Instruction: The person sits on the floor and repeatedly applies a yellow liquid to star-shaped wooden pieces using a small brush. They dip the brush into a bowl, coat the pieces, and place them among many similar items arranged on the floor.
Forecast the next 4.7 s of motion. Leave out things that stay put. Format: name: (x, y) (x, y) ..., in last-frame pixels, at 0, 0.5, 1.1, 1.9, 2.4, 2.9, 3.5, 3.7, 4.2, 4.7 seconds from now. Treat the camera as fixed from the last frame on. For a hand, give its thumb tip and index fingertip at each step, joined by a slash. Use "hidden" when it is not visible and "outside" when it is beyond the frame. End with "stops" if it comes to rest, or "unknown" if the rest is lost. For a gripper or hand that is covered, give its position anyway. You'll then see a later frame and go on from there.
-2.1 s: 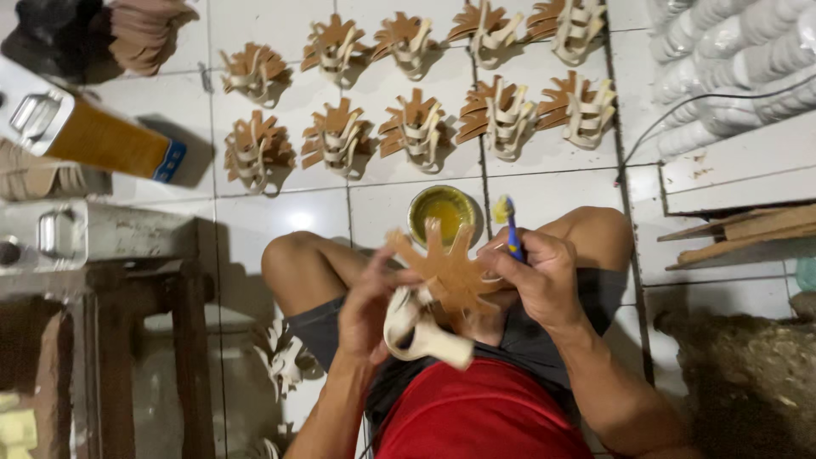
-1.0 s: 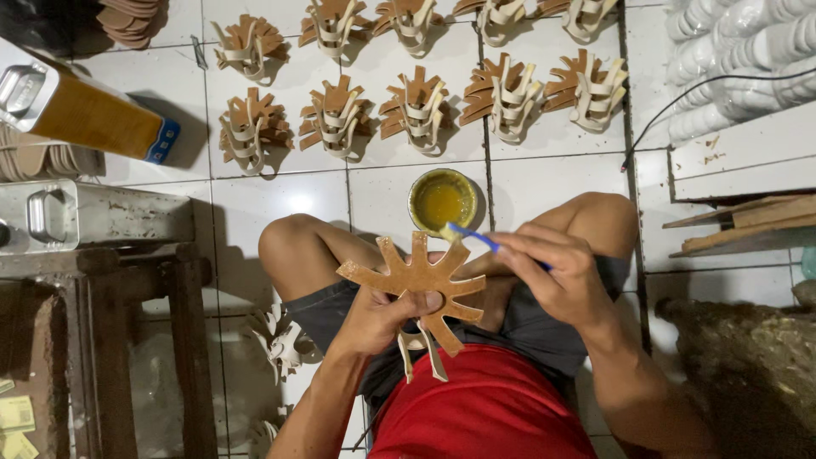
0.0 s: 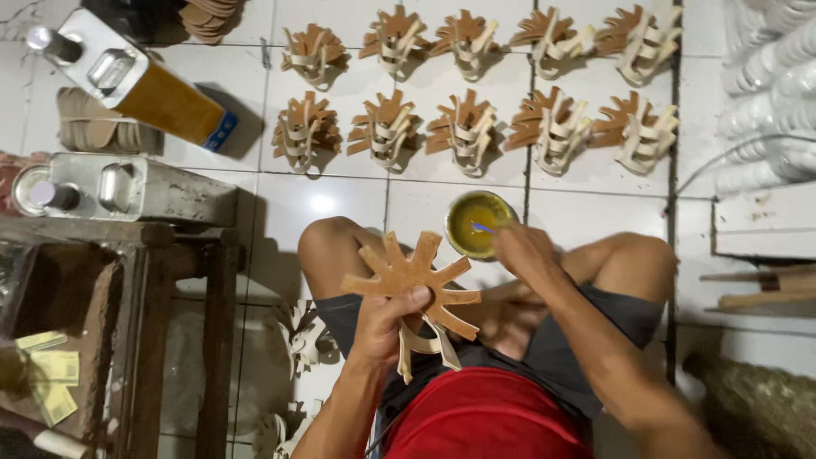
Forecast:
blue toothbrush: (485, 229) (567, 249) (529, 230) (535, 258) (618, 231) (531, 270) (606, 216) (539, 269) (536, 256) (530, 252)
brown star-shaped piece with cream strap: (413, 288) (434, 267) (433, 276) (433, 265) (424, 250) (429, 246) (427, 256) (404, 247) (408, 249) (419, 248)
left hand: (423, 289)/(426, 269) (449, 263)/(457, 242) (438, 275)/(445, 253) (429, 256)/(456, 251) (433, 255)/(448, 254) (437, 239)/(469, 254) (449, 269)/(455, 256) (454, 264)/(446, 260) (457, 270)/(449, 266) (462, 272)/(456, 261)
right hand: (490, 238)/(494, 242) (584, 265)/(575, 247) (550, 251)/(546, 231) (553, 276)/(542, 264) (623, 263)/(618, 242) (545, 279)/(537, 262) (611, 243)/(610, 222) (558, 287)/(547, 267) (548, 268)/(542, 249) (550, 270)/(543, 250)

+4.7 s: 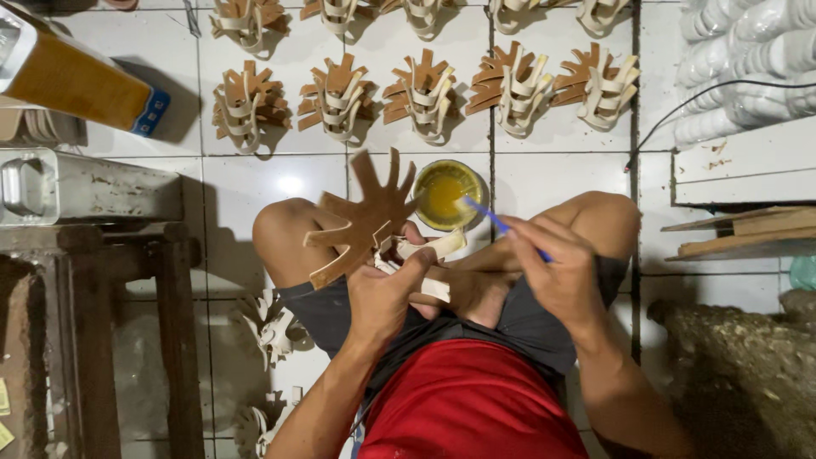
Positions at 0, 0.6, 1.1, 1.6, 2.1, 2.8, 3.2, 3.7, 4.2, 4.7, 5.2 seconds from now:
blue toothbrush: (497, 223) (585, 206) (501, 219) (463, 288) (567, 153) outside outside (514, 154) (558, 177) (522, 191) (434, 245)
brown star-shaped piece with cream strap: (380, 229) (393, 216) (396, 221) (428, 199) (532, 102) outside outside outside stops
brown star-shaped piece with cream strap: (272, 326) (272, 326) (272, 326) (272, 326) (272, 326) (272, 326) (272, 326) (272, 326) (277, 329) (249, 325) (384, 273)
left hand: (429, 250)/(421, 240) (382, 213)/(417, 233) (382, 232)/(404, 248) (421, 202)/(441, 198) (449, 255)/(454, 239) (470, 263)/(466, 250) (476, 256)/(469, 245) (456, 243)/(455, 227) (257, 307)/(247, 291) (217, 334)/(215, 306) (371, 254)/(373, 239)
right hand: (518, 239)/(510, 219) (586, 221)/(566, 225) (519, 240)/(509, 222) (459, 281)/(462, 245) (543, 139)/(544, 131) outside outside (488, 141)/(479, 142) (529, 169)/(519, 168) (496, 192)/(488, 186) (412, 268)/(409, 244)

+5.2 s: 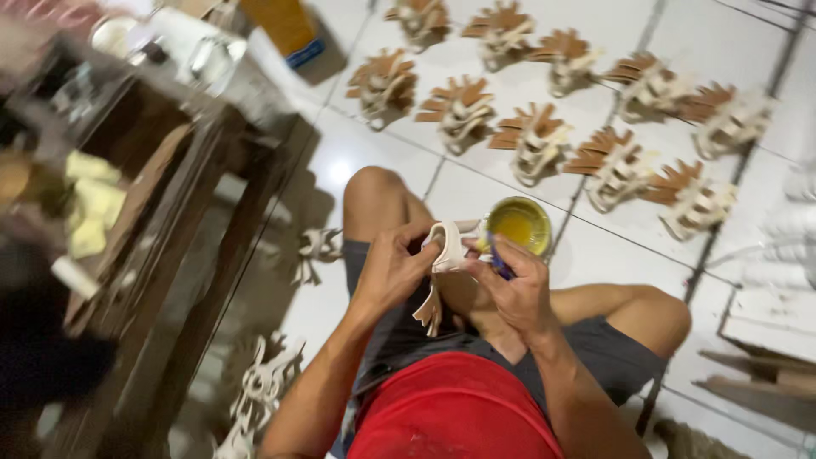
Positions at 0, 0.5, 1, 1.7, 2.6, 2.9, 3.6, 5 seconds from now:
blue toothbrush: (497, 259) (545, 237) (522, 265) (514, 250) (517, 230) (593, 264) (564, 252) (553, 263)
brown star-shaped piece with cream strap: (445, 261) (494, 302) (476, 270) (463, 286) (430, 245) (420, 239) (477, 290) (492, 295)
left hand: (440, 241)/(444, 231) (458, 258)/(471, 239) (464, 246)/(473, 216) (465, 266)/(464, 227) (416, 234)/(413, 210) (403, 212)/(410, 195) (506, 249)/(515, 236) (484, 278)/(511, 263)
right hand: (469, 270)/(474, 249) (514, 249)/(507, 257) (488, 280)/(488, 260) (491, 271)/(483, 255) (518, 234)/(521, 239) (598, 285)/(596, 266) (574, 272)/(574, 250) (566, 280)/(560, 261)

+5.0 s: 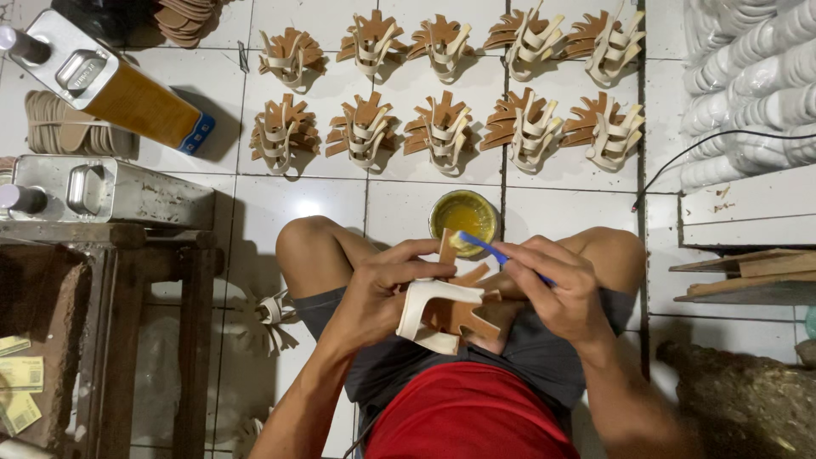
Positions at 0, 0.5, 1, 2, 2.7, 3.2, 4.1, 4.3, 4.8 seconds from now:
blue toothbrush: (491, 251) (510, 255) (509, 237) (592, 223) (532, 221) (515, 248) (486, 255) (570, 204) (510, 262)
brown star-shaped piece with cream strap: (444, 306) (442, 309) (441, 314) (436, 290) (428, 303) (423, 299) (428, 313) (418, 311) (423, 300)
left hand: (433, 291)/(451, 268) (436, 305)/(452, 277) (433, 310)/(447, 279) (436, 313)/(450, 265) (433, 328)/(446, 283) (435, 323)/(447, 281) (435, 333)/(455, 298) (428, 335)/(446, 292) (442, 322)/(451, 279)
right hand: (509, 263)/(496, 247) (527, 262)/(513, 250) (529, 257)/(520, 240) (613, 245)/(604, 230) (550, 241)/(544, 222) (532, 261)/(524, 242) (514, 264)/(506, 249) (583, 226)/(578, 208) (532, 274)/(523, 254)

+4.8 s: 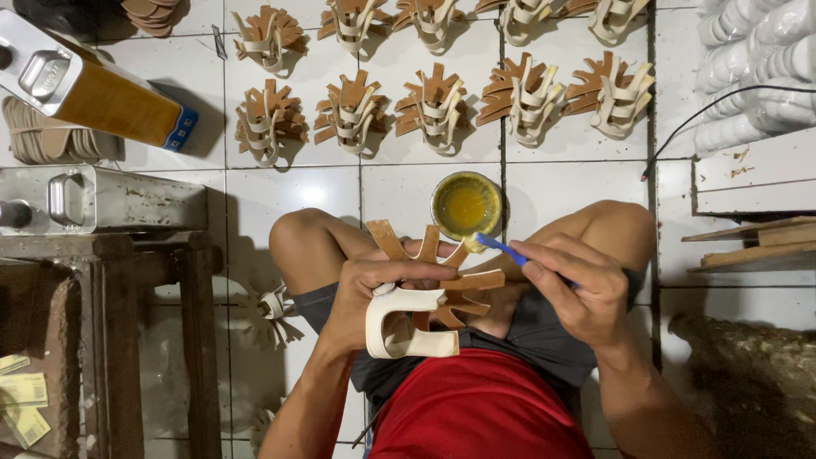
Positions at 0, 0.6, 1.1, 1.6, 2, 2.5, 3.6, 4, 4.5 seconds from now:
blue toothbrush: (507, 251) (560, 224) (508, 238) (496, 237) (515, 238) (543, 232) (489, 241) (556, 217) (512, 223)
brown star-shaped piece with cream strap: (418, 296) (420, 291) (440, 293) (420, 284) (412, 285) (403, 273) (396, 274) (391, 261) (395, 257)
left hand: (440, 317)/(446, 273) (430, 291)/(440, 266) (441, 298)/(452, 284) (434, 291)/(447, 263) (429, 294)/(442, 250) (411, 277)/(421, 258) (402, 274)/(420, 232) (389, 258)/(418, 244) (389, 250)/(416, 255)
right hand: (531, 262)/(521, 242) (548, 252)/(537, 228) (495, 260)/(490, 248) (519, 254)/(507, 233) (531, 252)/(522, 235) (564, 247)/(543, 235) (510, 256)/(500, 240) (566, 236)/(550, 226) (520, 242)/(514, 226)

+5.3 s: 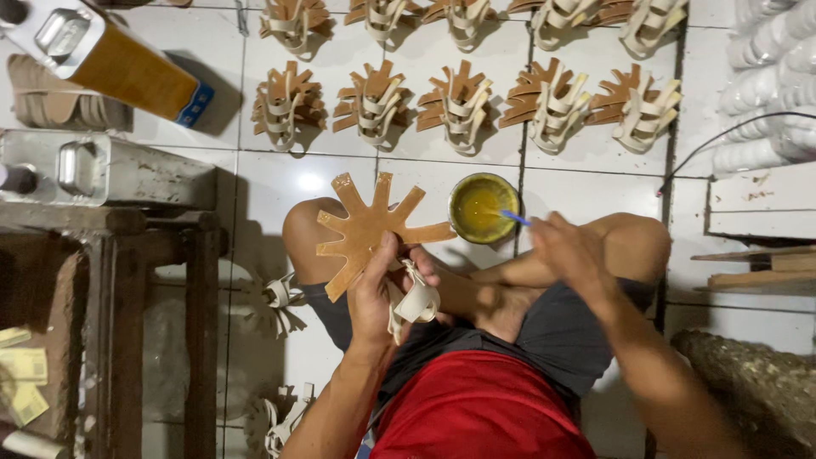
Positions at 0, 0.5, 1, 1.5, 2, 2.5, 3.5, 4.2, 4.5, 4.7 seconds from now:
blue toothbrush: (515, 218) (520, 234) (520, 244) (573, 219) (511, 254) (521, 233) outside (533, 86) (553, 177) (529, 201)
brown star-shaped piece with cream strap: (381, 245) (416, 228) (415, 231) (410, 230) (400, 227) (399, 225) outside outside stops
brown star-shaped piece with cream strap: (281, 297) (281, 297) (281, 297) (281, 297) (281, 297) (281, 297) (281, 297) (281, 297) (282, 301) (250, 295)
left hand: (381, 235)/(412, 252) (425, 221)/(462, 247) (419, 225)/(453, 250) (450, 249)/(446, 238) (442, 251)/(438, 248) (442, 243)/(436, 240) (464, 250)/(461, 254) (298, 284)/(289, 260) (278, 305)/(283, 281) (236, 290)/(224, 275)
right hand: (531, 229)/(527, 216) (537, 255)/(535, 238) (542, 259)/(538, 240) (587, 243)/(581, 226) (532, 268)/(524, 248) (542, 257)/(539, 239) outside (511, 84)/(512, 74) (532, 172)/(529, 165) (507, 202)/(502, 192)

